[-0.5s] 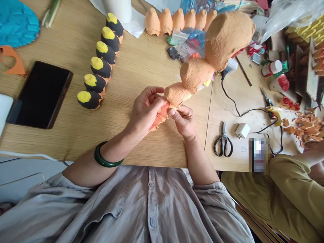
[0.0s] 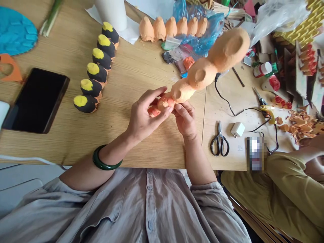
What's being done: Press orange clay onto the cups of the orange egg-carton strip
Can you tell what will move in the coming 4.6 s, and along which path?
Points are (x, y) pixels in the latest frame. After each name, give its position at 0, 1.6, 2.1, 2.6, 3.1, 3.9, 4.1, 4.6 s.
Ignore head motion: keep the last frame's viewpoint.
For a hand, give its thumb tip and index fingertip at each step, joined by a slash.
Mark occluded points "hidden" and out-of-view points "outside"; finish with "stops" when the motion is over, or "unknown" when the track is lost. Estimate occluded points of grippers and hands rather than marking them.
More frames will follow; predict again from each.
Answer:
orange egg-carton strip with clay-covered cups: (174, 99) (169, 107) (171, 103) (172, 106) stops
left hand: (174, 107)/(170, 90) (167, 101)/(169, 85) (172, 104)/(163, 107) (176, 110)/(165, 114) (171, 97)/(160, 112) (172, 111)/(165, 115) (171, 114)/(165, 114) (172, 110)/(164, 115)
right hand: (175, 103)/(169, 101) (168, 113)/(162, 110) (174, 106)/(168, 104) (169, 108)/(166, 102) (170, 106)/(167, 102) (169, 105)/(167, 102) stops

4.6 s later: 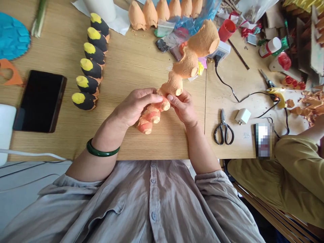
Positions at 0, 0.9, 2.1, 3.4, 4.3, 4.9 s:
orange egg-carton strip with clay-covered cups: (168, 95) (167, 95) (161, 97) (168, 97) (172, 98) (167, 101)
left hand: (169, 98)/(162, 104) (171, 93)/(161, 106) (164, 100)/(164, 106) (164, 92)/(166, 101) (172, 104)/(172, 106) (169, 108)/(166, 104)
right hand: (164, 94)/(164, 93) (174, 86)/(167, 89) (159, 95)/(162, 97) (167, 91)/(171, 94) (171, 88)/(174, 94) (164, 95)/(169, 99)

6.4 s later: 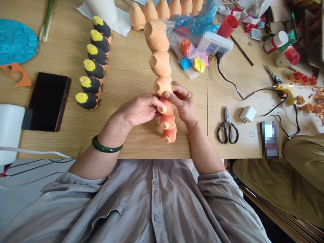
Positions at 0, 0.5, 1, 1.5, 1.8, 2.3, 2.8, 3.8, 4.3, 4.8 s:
orange egg-carton strip with clay-covered cups: (165, 96) (165, 97) (165, 95) (152, 84) (156, 86) (162, 79) (164, 78) (165, 75) (166, 73) (163, 81)
left hand: (166, 105)/(166, 100) (164, 101)/(166, 98) (165, 96)/(169, 94) (155, 81)/(153, 83) (159, 72)/(159, 87) (166, 93)/(162, 81) (166, 91)/(164, 76) (162, 90)/(160, 67) (160, 88)/(158, 64) (165, 91)/(160, 71)
right hand: (160, 90)/(166, 98) (160, 87)/(166, 98) (160, 85)/(166, 97) (163, 78)/(165, 96) (157, 91)/(163, 98) (171, 84)/(171, 95) (170, 87)/(169, 95) (164, 87)/(165, 99) (164, 91)/(165, 95) (158, 97)/(165, 99)

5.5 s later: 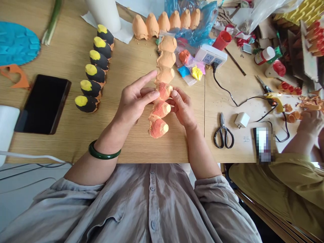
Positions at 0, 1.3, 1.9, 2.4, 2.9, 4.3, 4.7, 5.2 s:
left hand: (163, 91)/(158, 72) (167, 95)/(164, 78) (161, 88)/(160, 89) (161, 87)/(159, 88) (158, 83)/(157, 88) (159, 86)/(161, 78) (163, 92)/(163, 86) (162, 85)/(161, 97)
right hand: (167, 90)/(164, 88) (167, 97)/(167, 79) (164, 101)/(164, 82) (164, 102)/(159, 80) (162, 96)/(157, 82) (169, 91)/(165, 96) (161, 95)/(162, 99) (167, 90)/(164, 103)

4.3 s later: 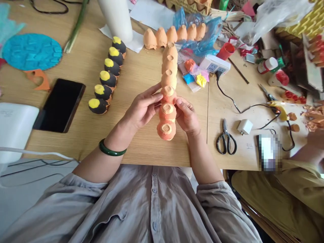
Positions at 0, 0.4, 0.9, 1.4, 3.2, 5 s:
orange egg-carton strip with clay-covered cups: (169, 89) (171, 89) (168, 89) (171, 92) (176, 96) (165, 96)
left hand: (166, 93)/(168, 85) (169, 99)/(169, 93) (169, 92)/(167, 102) (173, 97)/(167, 103) (179, 112)/(174, 97) (167, 105)/(165, 98)
right hand: (175, 97)/(170, 102) (168, 101)/(167, 104) (174, 97)/(170, 108) (168, 103)/(169, 109) (175, 88)/(176, 106) (185, 93)/(185, 95)

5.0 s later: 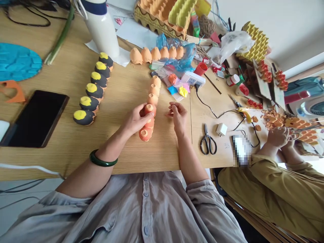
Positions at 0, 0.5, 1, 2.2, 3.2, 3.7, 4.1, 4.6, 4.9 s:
small clear bag of orange clay: (172, 79) (172, 79) (174, 76) (150, 99) (152, 105) (148, 110) (145, 108) stops
left hand: (154, 113)/(152, 107) (157, 113)/(151, 114) (146, 104)/(151, 98) (146, 101)/(142, 93) (155, 111)/(151, 115) (142, 93)/(139, 110) (137, 93)/(135, 109) stops
right hand: (169, 102)/(169, 104) (177, 90)/(178, 80) (183, 77)/(175, 82) (157, 103)/(156, 109) (158, 106)/(160, 111) (152, 108)/(158, 110) (152, 107)/(149, 105) (147, 110)/(143, 109) (144, 112)/(142, 113)

